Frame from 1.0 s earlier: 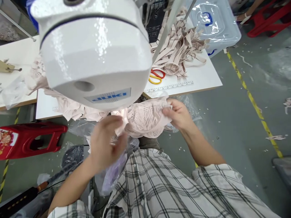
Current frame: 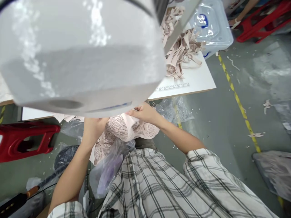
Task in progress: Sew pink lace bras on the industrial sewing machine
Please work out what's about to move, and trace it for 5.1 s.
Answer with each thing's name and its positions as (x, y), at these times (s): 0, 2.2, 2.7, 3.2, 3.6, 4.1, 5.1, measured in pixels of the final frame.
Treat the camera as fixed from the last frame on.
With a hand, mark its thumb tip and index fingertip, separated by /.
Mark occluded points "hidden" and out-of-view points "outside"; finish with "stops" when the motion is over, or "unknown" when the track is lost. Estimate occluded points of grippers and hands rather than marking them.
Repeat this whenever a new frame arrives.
pink lace bra: (126, 127) (142, 127) stops
pink lace bra: (103, 147) (104, 143) (93, 156) (104, 182) (146, 169) (132, 138) (123, 128)

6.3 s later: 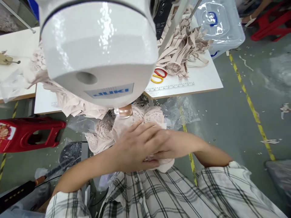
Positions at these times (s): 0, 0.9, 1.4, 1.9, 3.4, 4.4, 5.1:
pink lace bra: (132, 127) (123, 117) (125, 116) (123, 118) (124, 122) (125, 119) (134, 122)
left hand: (158, 158)/(162, 137) (113, 105)/(107, 107) (113, 96)/(104, 102) (114, 101)/(105, 104) (117, 113)/(110, 121) (107, 109)/(104, 106) (118, 131)/(119, 122)
right hand: (149, 150)/(148, 155) (128, 108)/(132, 107) (129, 107)/(132, 104) (139, 115)/(133, 113) (127, 114)/(142, 117) (129, 107)/(139, 111) (141, 112)/(147, 118)

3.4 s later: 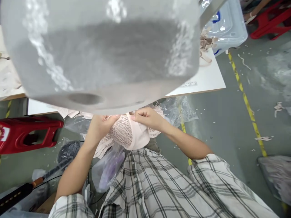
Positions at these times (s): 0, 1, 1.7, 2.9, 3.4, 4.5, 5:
pink lace bra: (127, 131) (127, 126) (137, 129) (151, 129) stops
pink lace bra: (104, 147) (104, 147) (100, 144) (93, 157) (146, 155) (131, 127) (127, 127)
left hand: (118, 117)/(111, 126) (106, 111)/(103, 109) (118, 133)/(119, 124) (90, 157)/(89, 167) (127, 140)/(128, 138) (116, 112)/(107, 118) (111, 113)/(100, 121)
right hand: (129, 118)/(145, 120) (130, 111)/(141, 114) (144, 115)/(149, 121) (108, 166)/(107, 154) (162, 167)/(158, 165) (129, 110)/(131, 106) (139, 135)/(137, 134)

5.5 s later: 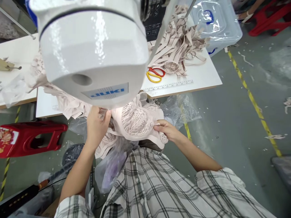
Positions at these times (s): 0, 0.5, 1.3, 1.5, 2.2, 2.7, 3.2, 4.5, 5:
pink lace bra: (133, 121) (139, 124) (129, 123) (129, 120) (129, 120) (127, 119) (135, 114) (128, 122) (128, 120)
left hand: (108, 112)/(106, 113) (150, 146)/(141, 142) (120, 115)/(105, 123) (118, 109)/(109, 112) (115, 107)/(106, 107) (114, 106)/(106, 105) (106, 109)/(102, 110) (109, 108)/(108, 110) (135, 137)/(123, 120)
right hand: (153, 127)/(151, 130) (147, 145)/(146, 149) (132, 114)/(137, 116) (129, 109)/(133, 110) (128, 107)/(130, 103) (141, 103)/(138, 101) (157, 100)/(155, 99) (123, 107)/(135, 110) (132, 107)/(141, 112)

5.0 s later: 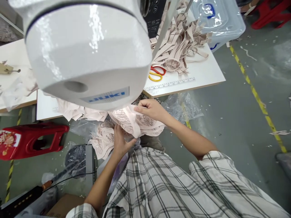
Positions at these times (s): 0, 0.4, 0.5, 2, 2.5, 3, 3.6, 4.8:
pink lace bra: (130, 121) (131, 120) (130, 122) (138, 126) (141, 130) stops
pink lace bra: (103, 140) (103, 144) (101, 144) (101, 142) (111, 175) (125, 159) (122, 120) (142, 126)
left hand: (137, 138)/(124, 121) (131, 134)/(130, 126) (119, 134)/(121, 129) (97, 151)/(97, 157) (114, 144)/(115, 144) (138, 130)/(131, 139) (116, 110)/(106, 118) (110, 115)/(107, 112)
right hand: (133, 108)/(142, 112) (139, 110)/(140, 112) (141, 111)/(143, 113) (131, 130)/(130, 119) (131, 184)/(121, 170) (138, 134)/(138, 129) (125, 108)/(136, 111) (157, 127)/(152, 132)

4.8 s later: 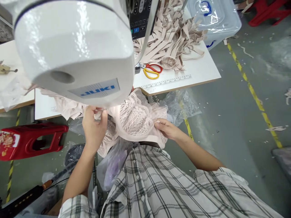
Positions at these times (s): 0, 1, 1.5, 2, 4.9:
pink lace bra: (134, 119) (125, 123) (124, 119) (124, 118) (130, 119)
left hand: (106, 113)/(104, 110) (117, 114)/(107, 122) (112, 103)/(105, 105) (108, 103)/(102, 105) unknown
right hand: (153, 123)/(149, 129) (128, 112)/(134, 114) (124, 106)/(129, 104) (126, 105)/(128, 101) (137, 108)/(146, 112)

